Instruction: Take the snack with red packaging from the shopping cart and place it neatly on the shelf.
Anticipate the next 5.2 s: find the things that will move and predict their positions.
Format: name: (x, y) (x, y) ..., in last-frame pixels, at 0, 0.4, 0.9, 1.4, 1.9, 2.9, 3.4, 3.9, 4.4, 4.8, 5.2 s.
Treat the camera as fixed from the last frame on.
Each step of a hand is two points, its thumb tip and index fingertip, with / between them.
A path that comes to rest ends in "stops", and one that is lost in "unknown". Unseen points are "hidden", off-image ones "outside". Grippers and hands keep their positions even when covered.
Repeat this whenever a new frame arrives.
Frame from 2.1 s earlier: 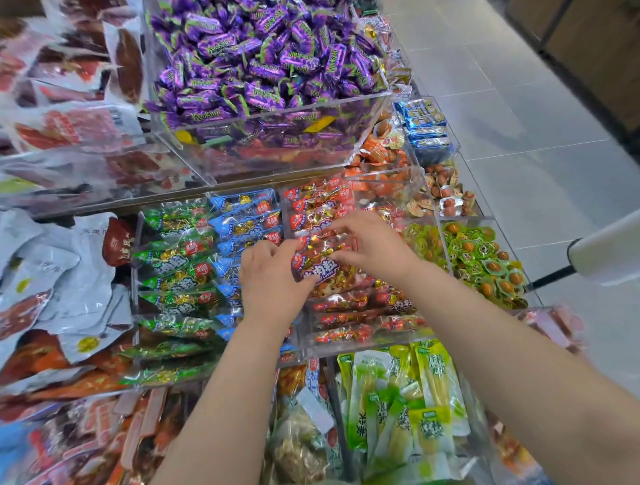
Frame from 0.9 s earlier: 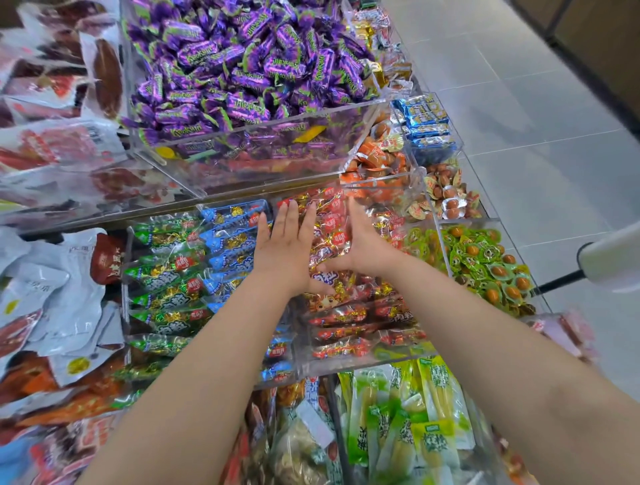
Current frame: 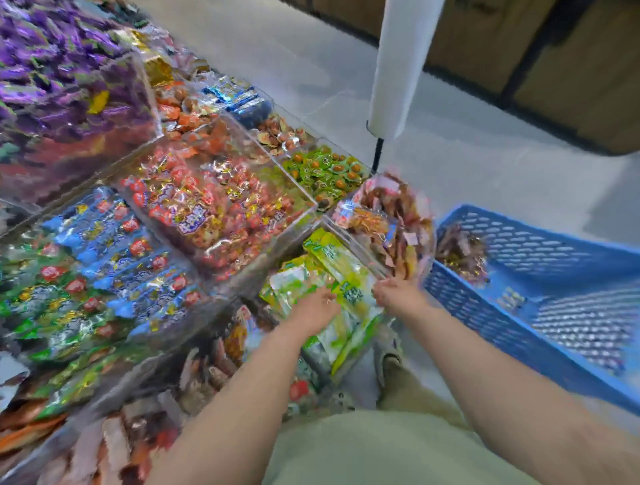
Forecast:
red beef snack packet: hidden hidden hidden hidden hidden (471, 260) (457, 258) (467, 245) hidden hidden hidden
red beef snack packet: hidden hidden hidden hidden hidden hidden (483, 279) (489, 266) (459, 251) (461, 246) (492, 243)
red beef snack packet: hidden hidden hidden hidden hidden (557, 195) (557, 195) (557, 195) (512, 223) (589, 211) outside
left hand: (340, 307)/(337, 301) (373, 359)/(375, 366) (459, 346)/(462, 353) (487, 263)/(486, 267) (473, 248)/(470, 252) (478, 252)/(474, 249) (460, 249)/(450, 248) (496, 241)/(477, 257) (464, 250)/(452, 246) (466, 242)/(455, 241) (493, 232)/(488, 238)
right hand: (375, 292)/(373, 295) (525, 477)/(528, 481) (586, 428)/(586, 428) (579, 321)/(569, 325) (514, 286)/(512, 291) (495, 261)/(482, 270) (492, 281)/(492, 281) (500, 268)/(497, 270) (467, 262)/(470, 263) (538, 271)/(542, 266) (552, 237)/(557, 227)

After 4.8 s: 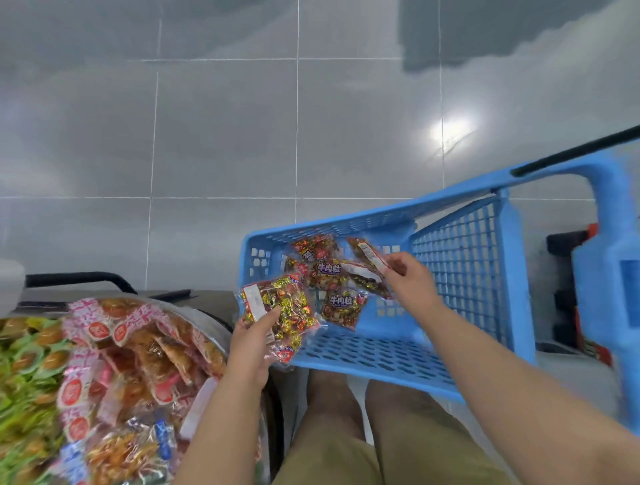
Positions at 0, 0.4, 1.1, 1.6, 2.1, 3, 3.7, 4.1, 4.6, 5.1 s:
red beef snack packet: (280, 312) (293, 356) outside outside outside outside outside outside outside outside
red beef snack packet: (370, 256) outside outside hidden outside hidden hidden hidden hidden hidden
left hand: (281, 309)/(271, 303) (281, 351)/(286, 340) outside outside outside outside outside outside outside unknown
right hand: (380, 268)/(379, 263) (351, 326)/(344, 323) outside outside outside outside unknown

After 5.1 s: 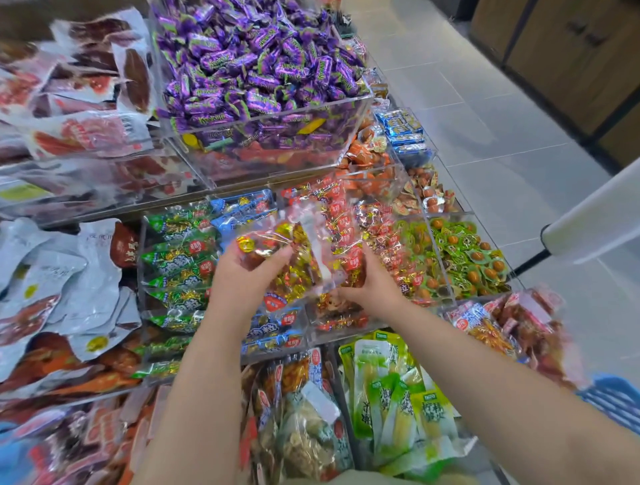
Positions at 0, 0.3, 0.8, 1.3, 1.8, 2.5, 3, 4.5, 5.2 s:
red beef snack packet: (287, 257) (327, 275) (397, 242) (360, 280) (346, 288) (336, 287) hidden hidden hidden
red beef snack packet: hidden hidden hidden hidden hidden hidden hidden outside (587, 426)
left hand: (289, 247)/(273, 235) (329, 265)/(326, 244) (329, 221)/(316, 220) (354, 284)/(362, 260) (349, 309)/(341, 241) (342, 315)/(325, 230) (386, 293)/(382, 272) (631, 481)/outside (578, 444)/(554, 404)
right hand: (327, 290)/(357, 237) (355, 285)/(378, 234) (401, 257)/(416, 245) (356, 289)/(375, 233) (347, 297)/(369, 263) (343, 234)/(353, 223) (420, 287)/(413, 288) outside outside

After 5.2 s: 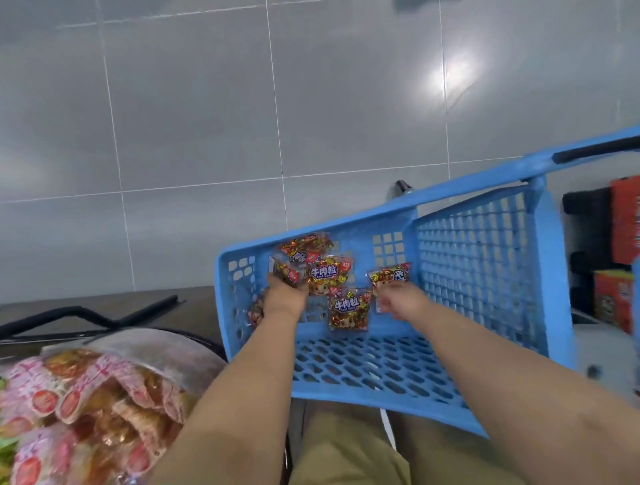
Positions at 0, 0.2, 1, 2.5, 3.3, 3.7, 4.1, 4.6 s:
red beef snack packet: (287, 271) (275, 271) (278, 299) (296, 293) hidden hidden hidden hidden
red beef snack packet: (306, 247) (306, 247) (306, 247) (348, 285) (326, 294) (326, 298) (276, 346) outside
red beef snack packet: (389, 281) (388, 282) (392, 294) hidden (391, 287) (395, 301) (389, 298) (219, 476)
left hand: (305, 284)/(269, 275) (281, 278)/(277, 279) (266, 289)/(274, 288) (303, 293)/(297, 284) (325, 293)/(309, 284) (326, 298)/(311, 286) (274, 350)/(266, 331) outside
right hand: (381, 293)/(379, 301) (382, 291)/(382, 296) (351, 270)/(354, 274) (352, 263)/(352, 267) (386, 276)/(389, 257) (393, 297)/(392, 280) (380, 293)/(396, 281) (245, 448)/(228, 418)

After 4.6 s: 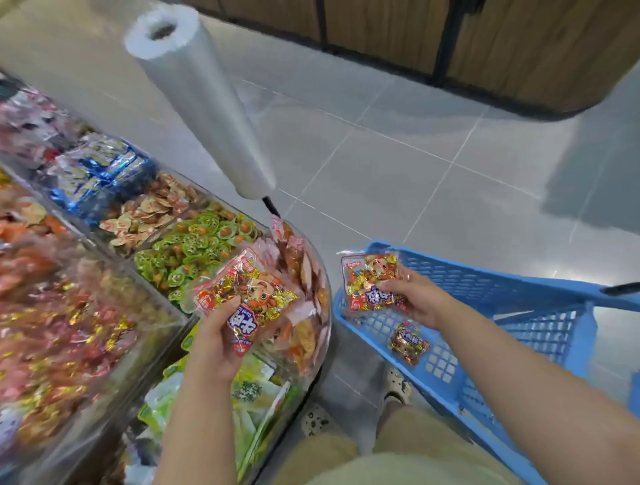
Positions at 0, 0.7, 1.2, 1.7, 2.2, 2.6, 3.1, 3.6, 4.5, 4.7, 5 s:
red beef snack packet: (246, 298) outside outside outside outside outside outside outside outside outside outside
red beef snack packet: (372, 281) (38, 358) outside outside outside outside outside outside hidden hidden hidden
left hand: (239, 302)/(253, 293) outside outside outside outside outside outside outside outside outside outside
right hand: (376, 289)/(374, 276) (81, 354)/(107, 303) (22, 274)/(33, 234) (2, 277)/outside (18, 282)/outside (10, 276)/outside outside (31, 280)/outside outside outside outside

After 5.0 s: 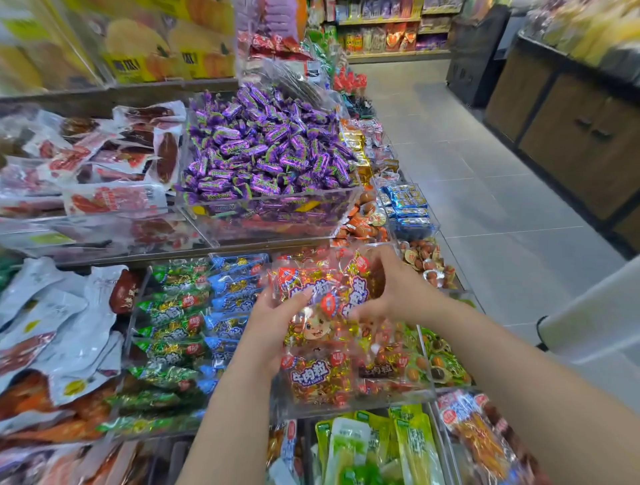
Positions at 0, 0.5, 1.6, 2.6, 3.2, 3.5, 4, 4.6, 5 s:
red beef snack packet: hidden hidden (304, 301) (296, 298) (302, 299) (307, 301) (345, 326) (364, 289) (358, 287)
red beef snack packet: (308, 305) (298, 300) hidden (367, 272) (360, 281) (356, 279) (360, 273) (364, 266) hidden
red beef snack packet: (358, 283) (365, 269) (354, 272) hidden hidden hidden hidden hidden hidden
left hand: (316, 284)/(295, 274) (295, 283)/(279, 283) (299, 284)/(289, 279) (286, 285)/(286, 282) (295, 279)/(286, 278) (288, 283)/(286, 281) (342, 305)/(340, 312) (364, 375)/(330, 287) (346, 368)/(314, 282)
right hand: (344, 316)/(364, 263) (374, 286)/(384, 244) (366, 267)/(348, 236) (380, 272)/(370, 249) (374, 282)/(358, 248) (371, 284)/(365, 244) (349, 339)/(334, 263) (376, 308)/(379, 272) (370, 284)/(353, 255)

